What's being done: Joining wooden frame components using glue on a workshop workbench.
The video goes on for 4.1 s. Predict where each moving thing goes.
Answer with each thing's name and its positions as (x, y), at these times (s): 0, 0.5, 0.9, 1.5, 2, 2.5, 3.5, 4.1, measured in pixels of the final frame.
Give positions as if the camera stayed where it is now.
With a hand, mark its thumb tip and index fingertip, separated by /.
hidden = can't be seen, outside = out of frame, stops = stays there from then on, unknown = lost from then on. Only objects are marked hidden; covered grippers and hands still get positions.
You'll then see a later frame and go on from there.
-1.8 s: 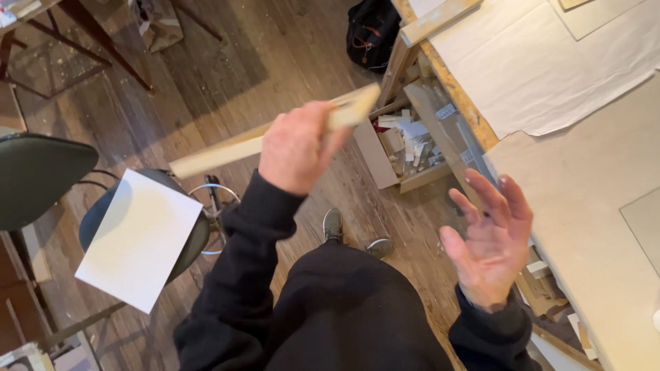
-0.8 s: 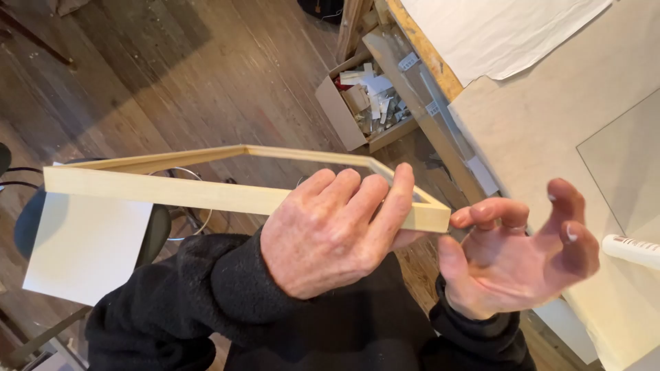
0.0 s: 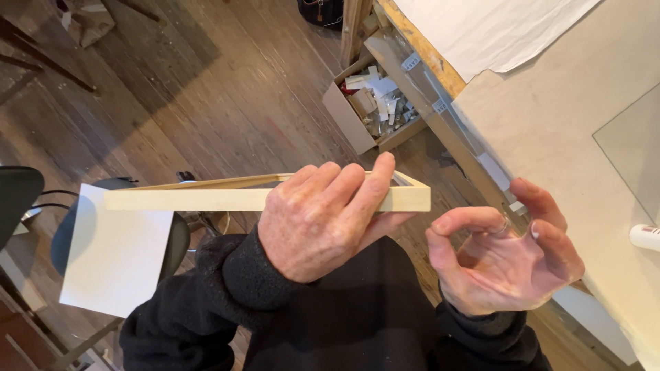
light wooden picture frame: (266, 196) (258, 186) (251, 188) (239, 184) (241, 183) (243, 181) (248, 178) (258, 179)
left hand: (407, 199)/(384, 150) (415, 208)/(393, 151) (414, 206)/(384, 150) (403, 210)/(380, 152) (413, 218)/(389, 159) (413, 220)/(391, 161) (412, 231)/(397, 169) (416, 243)/(385, 201)
right hand: (435, 236)/(543, 227) (464, 258)/(540, 200) (464, 224)/(575, 171) (462, 268)/(540, 215) (462, 295)/(513, 211) (468, 309)/(506, 244) (491, 333)/(526, 254) (482, 326)/(555, 202)

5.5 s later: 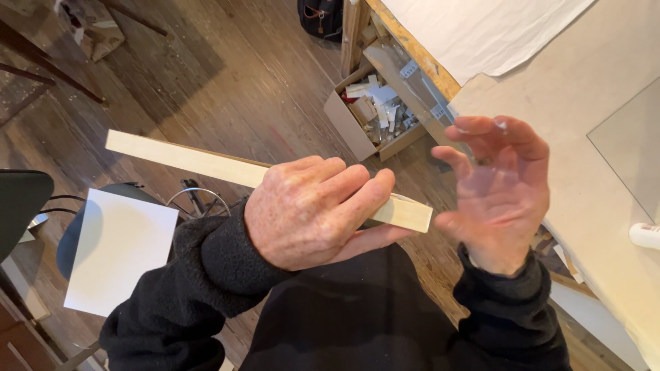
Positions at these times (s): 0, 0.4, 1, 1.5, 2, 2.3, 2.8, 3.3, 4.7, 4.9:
light wooden picture frame: (266, 177) (257, 173) (247, 160) (260, 166) (308, 178) (334, 179) (370, 152) (276, 91) (289, 148) (266, 177)
left hand: (408, 222)/(383, 175) (376, 197)/(364, 154) (20, 132)/(56, 112) (41, 159)/(81, 143) (173, 162)/(141, 128) (274, 213)/(282, 139) (331, 195)/(352, 176) (384, 185)/(375, 167) (328, 151)/(331, 115) (364, 187)/(356, 142)
right hand: (442, 222)/(508, 121) (489, 219)/(515, 153) (452, 226)/(534, 154) (425, 167)/(485, 106) (421, 185)/(520, 128) (395, 185)/(494, 117) (407, 203)/(487, 126) (443, 263)/(502, 173) (511, 260)/(522, 161) (487, 266)/(498, 171)

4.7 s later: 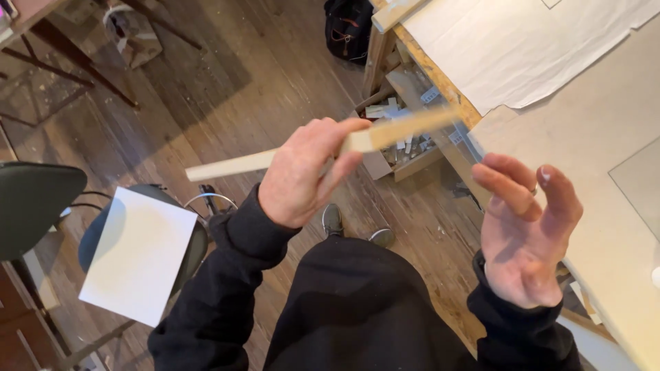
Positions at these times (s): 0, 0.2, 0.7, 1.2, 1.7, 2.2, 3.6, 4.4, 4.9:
light wooden picture frame: (325, 147) (300, 173) (297, 175) (296, 175) (294, 174) (292, 172) (294, 170) stops
left hand: (360, 153)/(366, 121) (390, 188)/(387, 147) (419, 217)/(415, 170) (423, 216)/(420, 167) (424, 216)/(421, 168) (427, 215)/(422, 166) (429, 217)/(426, 173) stops
right hand: (528, 264)/(544, 172) (505, 268)/(521, 179) (489, 287)/(489, 207) (510, 307)/(499, 249) (566, 285)/(472, 201) (476, 295)/(445, 197) (537, 310)/(528, 250) (486, 315)/(509, 242) (467, 287)/(561, 238)

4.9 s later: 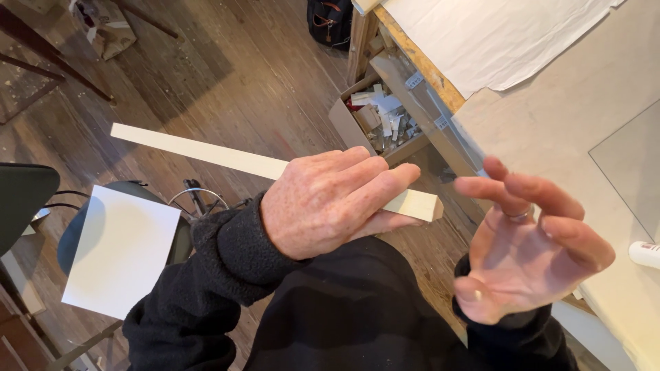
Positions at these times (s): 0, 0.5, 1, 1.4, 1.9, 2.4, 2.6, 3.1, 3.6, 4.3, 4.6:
light wooden picture frame: (276, 169) (277, 173) (279, 173) (319, 155) (274, 174) (332, 195) (336, 189) (259, 126) (226, 118) (201, 124) (204, 117)
left hand: (414, 216)/(410, 168) (409, 216)/(407, 170) (398, 196)/(391, 157) (219, 148)/(222, 125) (152, 174)/(150, 157) (258, 226)/(278, 172) (294, 202)/(319, 189) (327, 152)/(320, 133) (409, 179)/(388, 178) (426, 188)/(412, 182) (434, 186)/(421, 178)
right hand: (453, 283)/(546, 231) (456, 308)/(556, 262) (411, 307)/(498, 284) (467, 209)/(544, 155) (391, 148)/(439, 90) (343, 175)/(395, 95) (336, 175)/(375, 92) (444, 240)/(446, 117) (413, 287)/(462, 220) (495, 290)/(530, 186) (474, 287)/(508, 193)

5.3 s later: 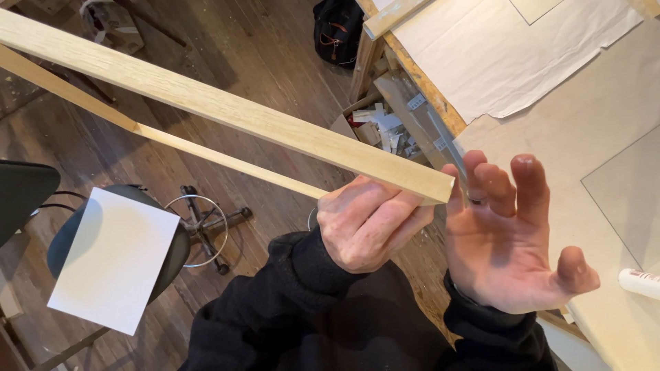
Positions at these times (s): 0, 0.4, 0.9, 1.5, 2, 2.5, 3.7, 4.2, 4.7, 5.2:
light wooden picture frame: (217, 128) (218, 126) (217, 128) (220, 127) (224, 126) (224, 121) (227, 126) (227, 124) (228, 125) (231, 127)
left hand: (430, 195)/(422, 189) (434, 199)/(425, 193) (429, 194)/(420, 189) (433, 199)/(424, 193) (434, 204)/(427, 197) (435, 204)/(427, 201) (435, 208)/(424, 205) stops
right hand: (574, 256)/(522, 161) (467, 303)/(500, 216) (589, 246)/(526, 183) (474, 290)/(449, 187) (524, 287)/(520, 203) (520, 299)/(526, 217) (539, 307)/(556, 226) (532, 322)/(532, 245) (518, 313)/(537, 244) (534, 316)/(535, 233)

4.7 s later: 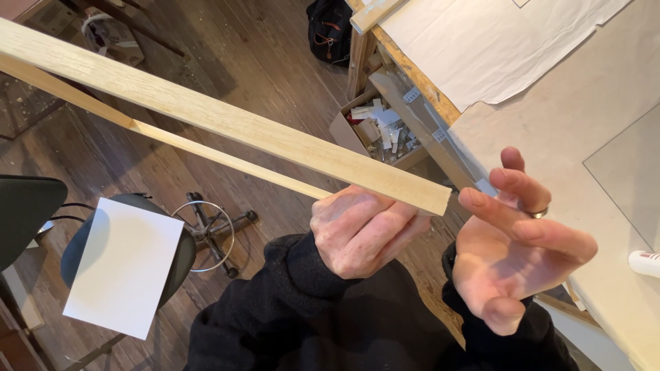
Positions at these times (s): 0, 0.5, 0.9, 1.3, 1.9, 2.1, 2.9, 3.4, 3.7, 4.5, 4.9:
light wooden picture frame: (211, 131) (215, 133) (216, 130) (221, 135) (220, 132) (222, 131) (312, 129) (307, 96) (271, 95) (240, 120) (303, 71)
left hand: (426, 207)/(415, 202) (424, 206)/(413, 202) (425, 208)/(415, 206) (430, 210)/(417, 211) (425, 210)/(416, 206) (424, 215)/(416, 208) (396, 163)/(384, 150) (330, 115)/(364, 77) (313, 92)/(312, 73) (353, 182)/(355, 158) (381, 167)/(393, 146)
right hand: (505, 303)/(523, 233) (519, 305)/(519, 222) (492, 273)/(549, 217) (453, 194)/(512, 123) (513, 264)/(565, 215) (462, 236)/(542, 173) (502, 175)/(532, 135) (527, 183)/(544, 159) (524, 190)/(539, 169) (507, 196)/(516, 176) (535, 226)/(545, 207)

